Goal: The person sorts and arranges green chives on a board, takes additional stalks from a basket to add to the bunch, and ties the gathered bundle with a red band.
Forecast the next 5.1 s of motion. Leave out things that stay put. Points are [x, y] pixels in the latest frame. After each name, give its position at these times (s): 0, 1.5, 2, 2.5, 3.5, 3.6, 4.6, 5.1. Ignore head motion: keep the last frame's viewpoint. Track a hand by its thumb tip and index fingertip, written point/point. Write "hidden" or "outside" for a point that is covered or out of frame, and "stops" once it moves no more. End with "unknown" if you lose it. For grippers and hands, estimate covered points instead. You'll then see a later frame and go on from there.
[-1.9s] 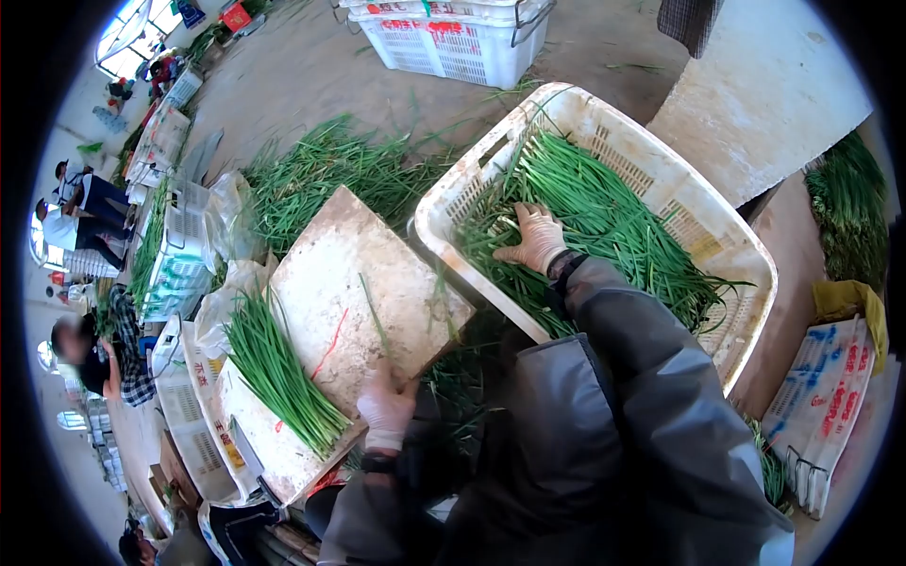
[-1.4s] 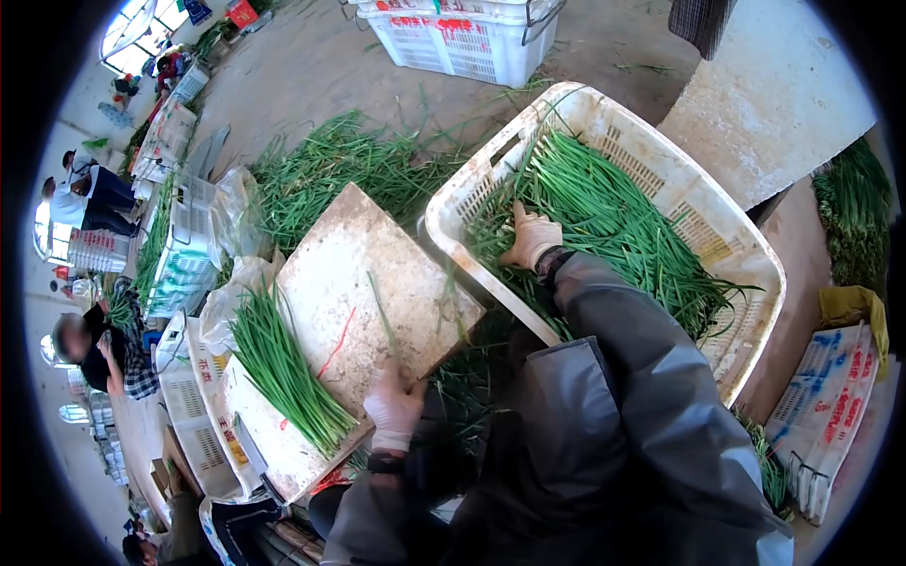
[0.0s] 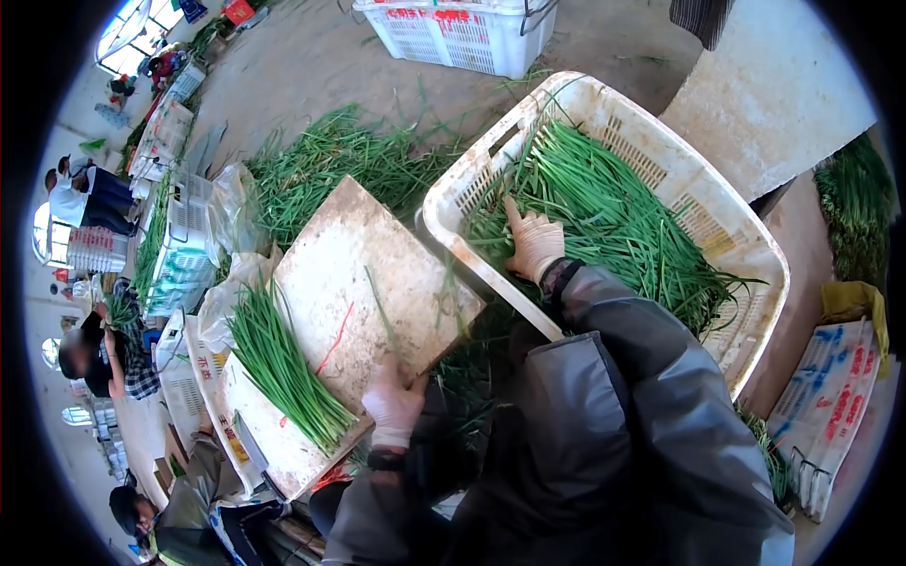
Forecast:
large loose bunch of green chives: [512, 255] [533, 249] [522, 252] [526, 252] [494, 239] [491, 242] [551, 258] [539, 259]
right hand: [512, 262]/[513, 196] [561, 220]/[566, 195] [525, 276]/[518, 249] [542, 243]/[543, 213] [481, 252]/[474, 228] [481, 252]/[475, 227] [553, 248]/[529, 205] [539, 262]/[531, 227]

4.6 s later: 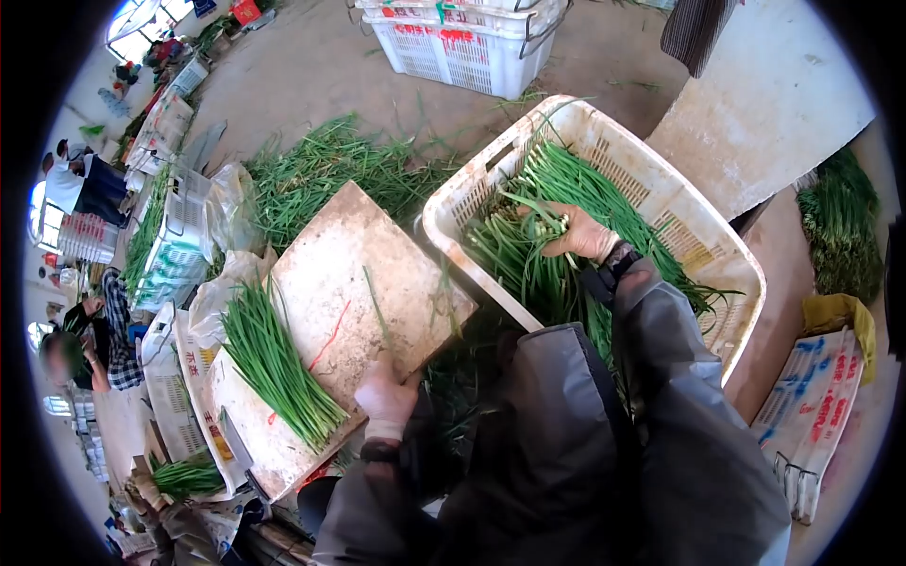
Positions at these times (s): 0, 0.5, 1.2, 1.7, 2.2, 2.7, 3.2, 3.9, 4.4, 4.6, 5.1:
large loose bunch of green chives: [541, 263] [531, 262] [559, 267] [588, 301] [652, 310] [628, 313] [384, 375] [336, 334] [337, 364] [345, 363] [348, 349]
neat bundle of trimmed chives: [279, 368] [279, 368] [279, 368] [279, 368] [279, 368] [271, 356] [266, 363] [253, 385] [261, 386] stops
left hand: [416, 376]/[398, 367] [416, 376]/[397, 366] [414, 374]/[394, 364] [412, 375]/[390, 360] [409, 385]/[389, 370] [306, 387]/[260, 375] [289, 408]/[252, 389] [299, 439]/[276, 429] [354, 437]/[347, 427] [351, 425]/[351, 421] [354, 413]/[367, 401]
right hand: [542, 254]/[522, 215] [530, 266]/[524, 234] [573, 267]/[574, 236] [601, 302]/[602, 274] [690, 231]/[693, 200] [671, 240]/[673, 207] [354, 321]/[287, 311] [384, 430]/[373, 432] [402, 389]/[353, 376] [442, 375]/[444, 366] [377, 384]/[411, 370]

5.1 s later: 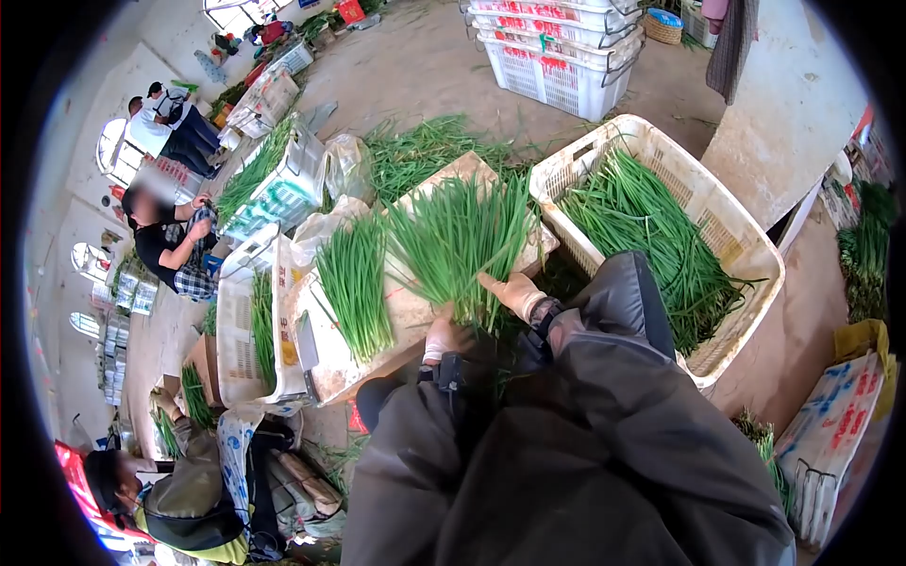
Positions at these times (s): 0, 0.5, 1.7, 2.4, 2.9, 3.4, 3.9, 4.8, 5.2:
small bunch of green chives: hidden hidden [436, 287] [431, 295] [433, 295] [432, 299] [431, 304] stops
left hand: [452, 298]/[457, 306] [471, 299]/[468, 292] [478, 313]/[464, 303] [478, 323]/[477, 313] [456, 328]/[469, 324] [456, 361]/[456, 358] [450, 335]/[463, 331] [463, 348]/[468, 341] [465, 355]/[466, 345]
right hand: [478, 276]/[500, 285] [475, 287]/[486, 281] [477, 291]/[472, 281] [462, 290]/[463, 285] [468, 229]/[466, 222] [497, 298]/[497, 294] [486, 332]/[485, 326] [479, 354]/[479, 354] [477, 346]/[476, 349]

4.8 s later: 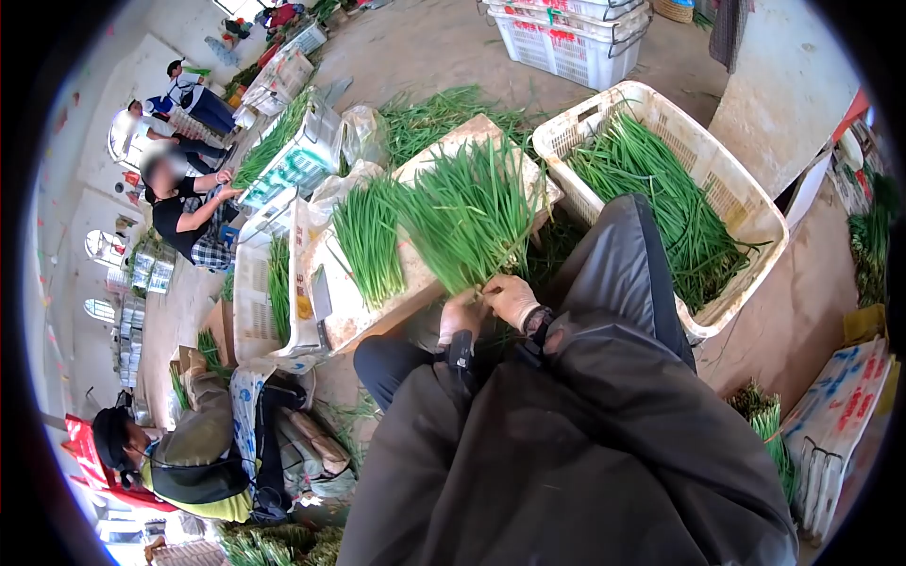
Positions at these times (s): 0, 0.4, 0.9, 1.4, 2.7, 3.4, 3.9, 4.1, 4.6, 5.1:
left hand: [470, 290]/[475, 284] [471, 294]/[473, 285] [479, 301]/[477, 286] [472, 299]/[474, 289] [455, 298]/[466, 295] [475, 300]/[479, 299] [464, 308]/[475, 305] [463, 305]/[480, 302] [464, 303]/[466, 301] [467, 292]/[479, 292]
right hand: [485, 293]/[485, 294] [482, 284]/[482, 289] [479, 286]/[485, 285] [476, 287]/[477, 292] [523, 238]/[516, 244] [487, 268]/[489, 273] [470, 308]/[482, 307] [471, 321]/[484, 317] [478, 297]/[502, 298] [473, 315]/[485, 316]

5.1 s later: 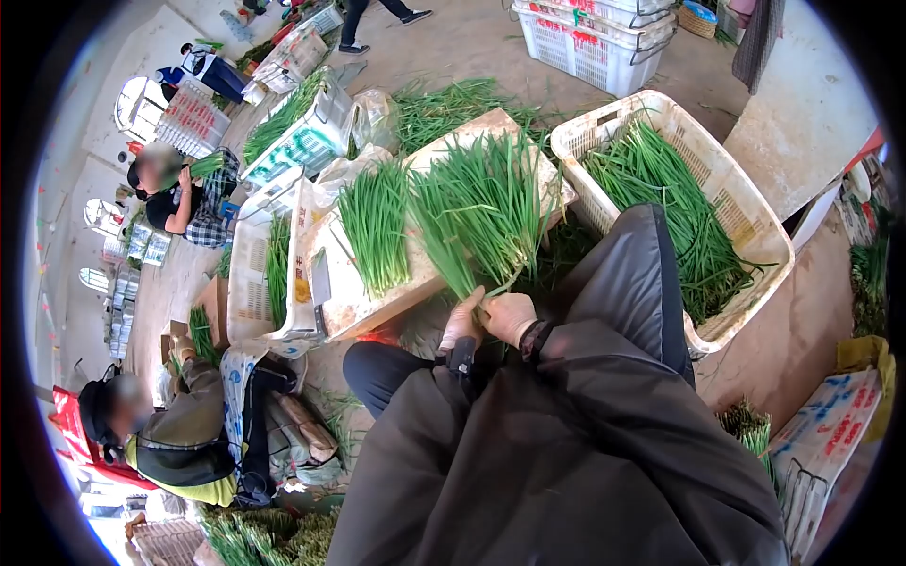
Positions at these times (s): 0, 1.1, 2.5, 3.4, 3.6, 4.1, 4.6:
small bunch of green chives: [446, 249] [428, 254] [437, 261] [428, 245] [425, 251] [445, 239] [441, 241]
left hand: [474, 288]/[485, 289] [449, 296]/[453, 308] [480, 317]/[477, 323] [461, 285]/[466, 288] [469, 282]/[472, 292] [496, 269]/[495, 269] [486, 278]/[487, 274]
right hand: [479, 312]/[491, 313] [503, 303]/[512, 301] [494, 208]/[494, 197] [548, 183]/[553, 173] [498, 231]/[506, 231] [499, 266]/[513, 265] [500, 256]/[506, 262]

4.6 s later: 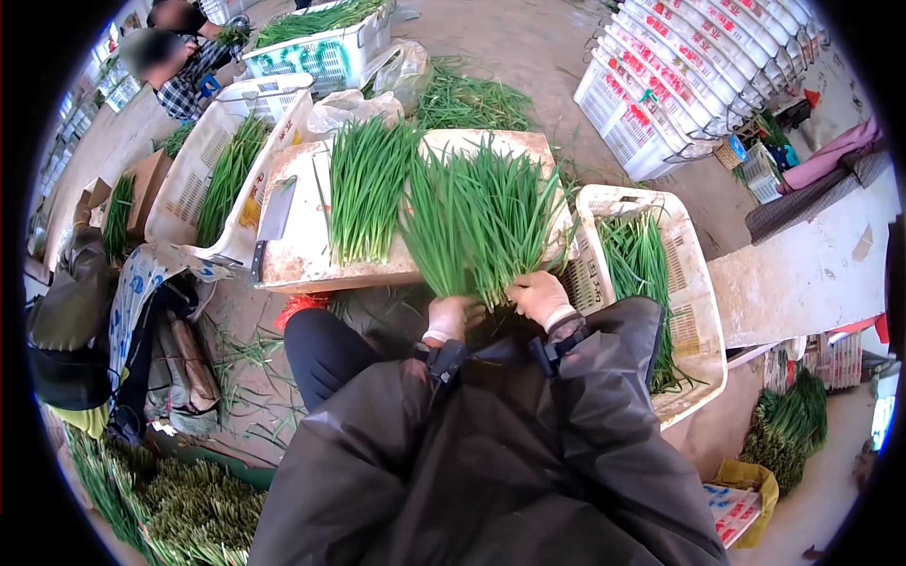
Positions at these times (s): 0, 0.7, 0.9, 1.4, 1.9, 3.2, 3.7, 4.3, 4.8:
left hand: [471, 298]/[471, 294] [476, 295]/[471, 300] [478, 294]/[475, 294] [476, 291]/[478, 292] [471, 294]/[474, 294] [475, 292]/[476, 292] [473, 287]/[480, 286] [459, 289]/[466, 286] [451, 300]/[459, 296]
right hand: [505, 288]/[506, 295] [499, 290]/[507, 283] [492, 295]/[505, 288] [499, 278]/[498, 282] [501, 272]/[502, 274] [495, 295]/[500, 289] [497, 286]/[500, 288] [498, 355]/[498, 349] [486, 301]/[481, 308]

